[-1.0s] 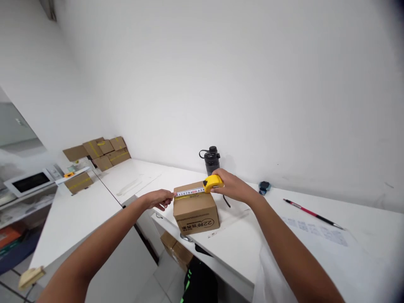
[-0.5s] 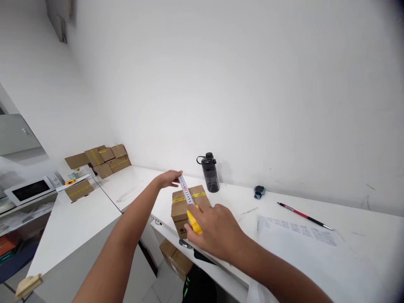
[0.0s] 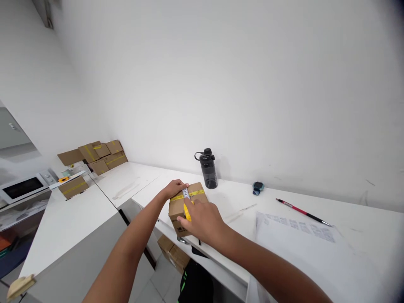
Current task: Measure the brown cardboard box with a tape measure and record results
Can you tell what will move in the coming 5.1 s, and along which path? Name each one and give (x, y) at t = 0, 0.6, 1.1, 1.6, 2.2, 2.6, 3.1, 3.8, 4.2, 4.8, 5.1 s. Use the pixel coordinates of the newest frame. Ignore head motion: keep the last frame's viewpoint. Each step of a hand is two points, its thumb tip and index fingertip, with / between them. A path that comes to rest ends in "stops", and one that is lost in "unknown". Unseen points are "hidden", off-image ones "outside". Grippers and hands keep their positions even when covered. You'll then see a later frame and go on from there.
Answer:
brown cardboard box with printed logo: (183, 207) (183, 207) (179, 208) (194, 206) stops
yellow tape measure: (187, 212) (201, 181) (234, 161) (231, 160) (202, 181) (217, 172) (220, 176) (215, 180) stops
left hand: (190, 186)/(183, 189) (190, 176)/(194, 183) (160, 196)/(164, 190) (168, 194)/(176, 192) (190, 177)/(191, 177) (181, 181)/(179, 179) (177, 190)/(172, 192) (179, 190)/(177, 192) (182, 190)/(181, 193) (180, 190)/(183, 198) (179, 190)/(184, 197)
right hand: (181, 217)/(187, 207) (199, 183)/(202, 170) (236, 156)/(237, 159) (234, 157)/(233, 154) (203, 192)/(201, 174) (219, 179)/(215, 158) (222, 179)/(216, 165) (219, 182)/(211, 168) stops

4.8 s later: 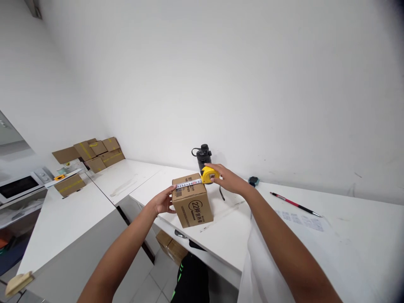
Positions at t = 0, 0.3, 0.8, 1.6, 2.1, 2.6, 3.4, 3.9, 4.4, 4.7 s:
yellow tape measure: (210, 175) (210, 175) (210, 174) (210, 174) (210, 174) (209, 172) (208, 172) (207, 172) (201, 173) (200, 174)
right hand: (212, 178)/(205, 164) (212, 178)/(205, 164) (212, 178)/(205, 164) (212, 178)/(205, 164) (212, 178)/(205, 164) (211, 176)/(210, 160) (210, 174)/(210, 160) (209, 175)/(212, 154) (204, 177)/(201, 161) (203, 178)/(199, 163)

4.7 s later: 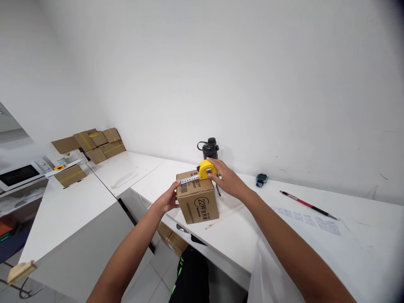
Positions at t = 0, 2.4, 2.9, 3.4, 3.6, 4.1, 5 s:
brown cardboard box with printed logo: (197, 198) (197, 199) (197, 199) (196, 198) (197, 196) (195, 180) (195, 180)
yellow tape measure: (207, 169) (207, 171) (207, 170) (207, 170) (206, 168) (220, 167) (262, 195)
red and black pen: (309, 205) (309, 205) (309, 205) (309, 205) (309, 205) (307, 199) (303, 189)
right hand: (211, 173)/(206, 158) (210, 174)/(207, 159) (211, 173)/(207, 159) (209, 173)/(208, 158) (209, 174)/(208, 160) (221, 177)/(229, 162) (313, 194)/(317, 199)

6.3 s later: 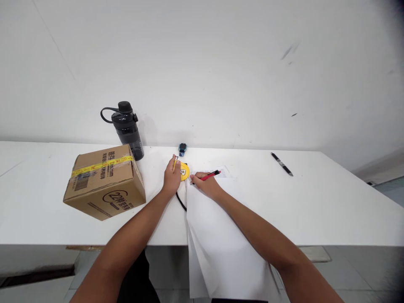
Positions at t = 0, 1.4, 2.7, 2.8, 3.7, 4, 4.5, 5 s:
yellow tape measure: (183, 172) (183, 172) (183, 172) (183, 172) (198, 177) (168, 191) (139, 155) (130, 157)
red and black pen: (208, 176) (209, 175) (213, 179) (210, 180) (195, 206) (184, 224) stops
left hand: (179, 161)/(176, 155) (182, 162)/(175, 162) (178, 161)/(176, 162) (179, 161)/(176, 162) (197, 180)/(191, 172) (151, 206)/(143, 212) (33, 186)/(38, 191) (69, 187)/(70, 188)
right hand: (191, 176)/(193, 185) (194, 174)/(199, 183) (197, 170)/(196, 176) (197, 171)/(197, 173) (194, 180)/(198, 170) (179, 193)/(173, 172) (152, 159)/(142, 144) (138, 161)/(130, 143)

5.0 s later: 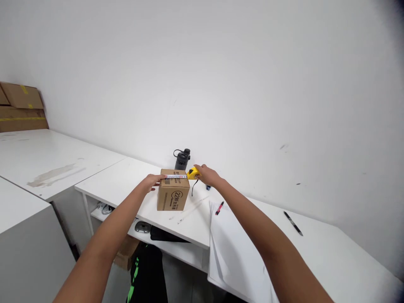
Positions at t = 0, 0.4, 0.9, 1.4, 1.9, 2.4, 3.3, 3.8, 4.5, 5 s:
yellow tape measure: (194, 173) (207, 184) (237, 242) (214, 197) (211, 201) stops
red and black pen: (220, 207) (220, 207) (220, 207) (222, 203) (237, 201) (232, 203) stops
left hand: (168, 177)/(162, 178) (171, 182)/(165, 168) (232, 250)/(233, 229) (216, 185)/(220, 193) (216, 189)/(218, 201) (215, 188)/(217, 202) (216, 189)/(217, 202) stops
right hand: (197, 176)/(194, 166) (214, 191)/(211, 175) (237, 253)/(248, 238) (231, 203)/(225, 196) (230, 195)/(227, 199) (223, 197)/(220, 204) (222, 199)/(221, 206) stops

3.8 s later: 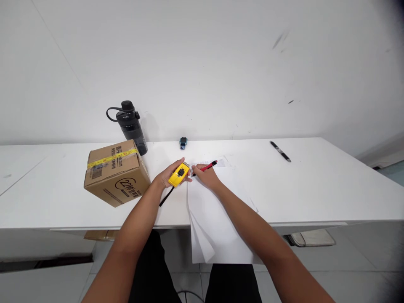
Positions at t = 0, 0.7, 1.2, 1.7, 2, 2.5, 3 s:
red and black pen: (206, 167) (207, 166) (208, 165) (209, 165) (209, 165) (209, 166) (199, 161)
right hand: (193, 166)/(195, 175) (194, 165)/(196, 174) (195, 166)/(197, 174) (196, 165)/(197, 174) (197, 164)/(199, 173) (198, 161)/(197, 169) (205, 163)/(204, 154)

